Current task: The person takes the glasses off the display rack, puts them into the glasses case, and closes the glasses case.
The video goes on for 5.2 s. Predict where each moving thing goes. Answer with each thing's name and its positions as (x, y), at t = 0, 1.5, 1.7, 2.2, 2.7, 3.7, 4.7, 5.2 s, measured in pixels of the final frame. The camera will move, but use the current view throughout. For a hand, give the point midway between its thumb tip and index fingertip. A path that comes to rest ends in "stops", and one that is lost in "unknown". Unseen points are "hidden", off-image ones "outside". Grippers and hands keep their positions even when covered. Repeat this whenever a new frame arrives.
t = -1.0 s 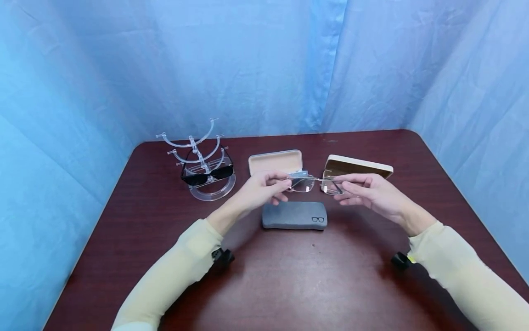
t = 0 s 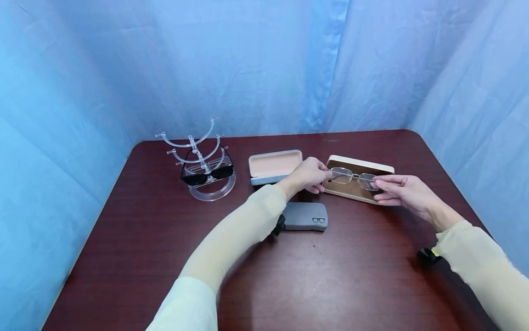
left hand: (335, 176) (333, 180) (335, 164) (340, 158) (341, 163) (341, 167) (340, 173) (336, 178)
right hand: (377, 183) (380, 187) (392, 175) (392, 170) (389, 171) (387, 177) (385, 182) (382, 185)

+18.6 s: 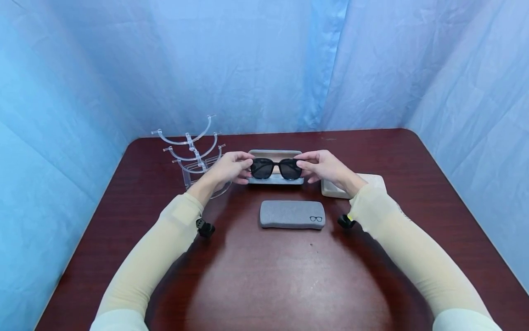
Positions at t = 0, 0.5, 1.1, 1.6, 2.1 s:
black sunglasses: (276, 168) (275, 176) (276, 180) stops
left hand: (258, 160) (258, 169) (258, 175) stops
right hand: (300, 161) (298, 170) (304, 174) stops

